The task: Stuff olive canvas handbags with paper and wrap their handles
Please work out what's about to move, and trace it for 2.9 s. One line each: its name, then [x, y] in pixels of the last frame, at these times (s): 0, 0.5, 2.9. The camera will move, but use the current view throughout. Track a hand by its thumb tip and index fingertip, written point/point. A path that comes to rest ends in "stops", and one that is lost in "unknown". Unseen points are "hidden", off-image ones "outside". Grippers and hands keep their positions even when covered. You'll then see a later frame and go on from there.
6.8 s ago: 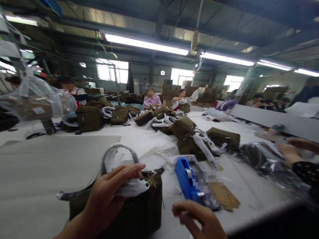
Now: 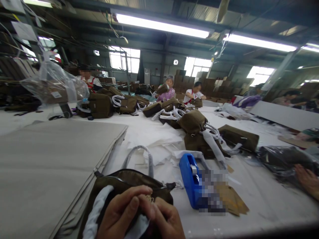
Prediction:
olive canvas handbag with wrapped handles: [129, 196] [123, 207] [137, 204]
left hand: [138, 196]/[150, 189] [123, 204]/[141, 230] [139, 198]/[135, 201]
right hand: [150, 204]/[145, 224] [154, 224]/[144, 206] [168, 187]/[161, 180]

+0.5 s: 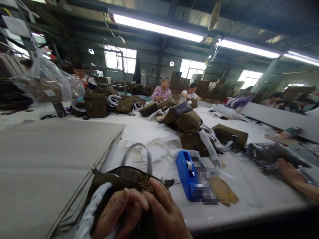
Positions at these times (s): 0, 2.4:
olive canvas handbag with wrapped handles: [125, 196] [137, 196]
left hand: [125, 192]/[142, 214] [139, 190]/[134, 194]
right hand: [153, 210]/[145, 195] [166, 179]/[160, 173]

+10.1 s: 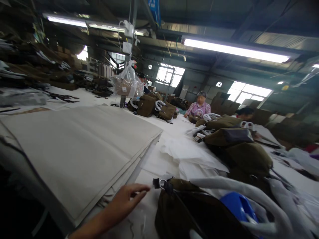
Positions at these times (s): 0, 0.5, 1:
large grey sheet of stuffing paper: [82, 149] [90, 143] [94, 143]
left hand: [146, 189]/[150, 187] [100, 176]/[101, 176] [101, 172]/[101, 174]

